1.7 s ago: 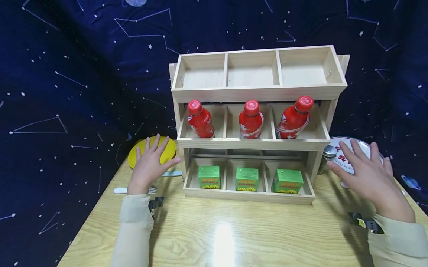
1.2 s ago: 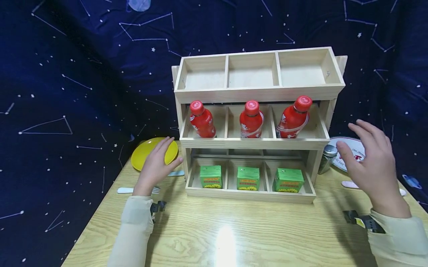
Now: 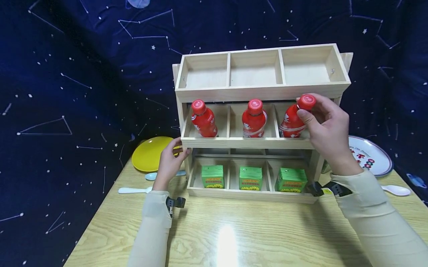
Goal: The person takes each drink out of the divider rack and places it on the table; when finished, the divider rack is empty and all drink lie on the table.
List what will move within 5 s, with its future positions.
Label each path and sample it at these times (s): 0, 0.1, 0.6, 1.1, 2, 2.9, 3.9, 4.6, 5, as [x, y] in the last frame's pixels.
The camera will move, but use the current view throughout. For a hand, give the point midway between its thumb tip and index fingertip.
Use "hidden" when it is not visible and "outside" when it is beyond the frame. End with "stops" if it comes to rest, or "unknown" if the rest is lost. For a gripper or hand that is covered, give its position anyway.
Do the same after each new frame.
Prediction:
red drink bottle: [296, 119] [294, 119] [320, 114] [360, 144] [342, 169] [335, 169] [328, 170] stops
red drink bottle: [254, 119] [254, 119] [254, 119] [254, 119] [254, 119] [254, 119] [254, 119] [254, 119] [264, 118]
right hand: [303, 105] [303, 105] [336, 93] [377, 119] [356, 150] [352, 146] [286, 122] [257, 108] [272, 105]

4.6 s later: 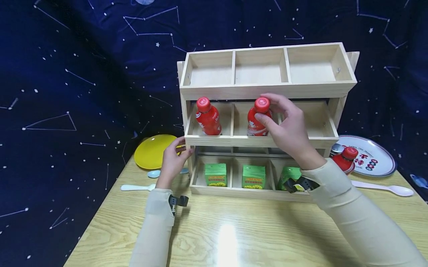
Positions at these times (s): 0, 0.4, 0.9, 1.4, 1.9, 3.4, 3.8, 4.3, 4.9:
red drink bottle: [259, 118] [269, 117] [299, 139] [348, 171] [366, 190] [363, 184] stops
right hand: [263, 107] [277, 104] [316, 113] [370, 147] [383, 168] [375, 156] [334, 154] [273, 139] [223, 112]

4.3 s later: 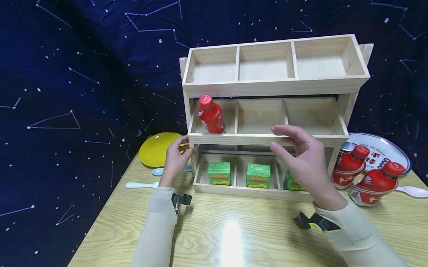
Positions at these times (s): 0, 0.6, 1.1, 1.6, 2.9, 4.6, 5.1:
red drink bottle: [211, 116] [211, 116] [211, 115] [230, 113] [333, 191] hidden hidden
right hand: [278, 138] [226, 110] [207, 103] [230, 91] [344, 169] unknown

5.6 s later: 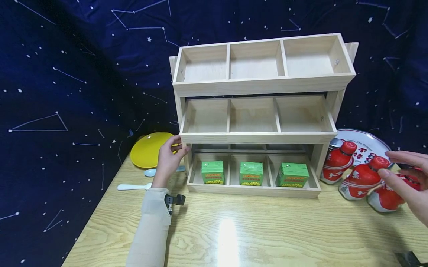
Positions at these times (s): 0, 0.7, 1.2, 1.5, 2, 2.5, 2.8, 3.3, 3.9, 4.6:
green drink carton: [292, 175] [292, 175] [292, 175] [294, 173] [310, 175] [335, 188] [346, 194] stops
right hand: [382, 158] [306, 167] [295, 171] [298, 167] [315, 167] [341, 178] [353, 184] [353, 187] [352, 189] [321, 178]

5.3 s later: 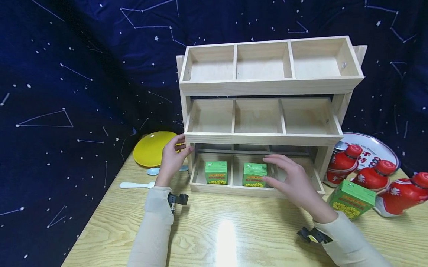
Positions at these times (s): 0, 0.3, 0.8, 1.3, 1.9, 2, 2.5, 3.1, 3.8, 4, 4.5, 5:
green drink carton: [255, 175] [254, 175] [256, 174] [270, 172] [309, 193] [315, 197] [334, 209] [334, 211] [337, 210] stops
right hand: [267, 170] [256, 171] [257, 170] [272, 167] [309, 184] [315, 188] [333, 199] [333, 201] [295, 186] [277, 180] [234, 171] [221, 168]

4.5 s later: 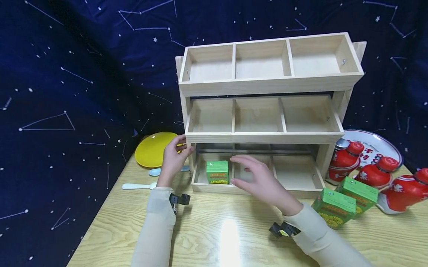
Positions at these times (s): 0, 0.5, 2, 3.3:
green drink carton: [217, 172] [217, 172] [262, 191] hidden
right hand: [235, 170] [222, 168] [268, 182] unknown

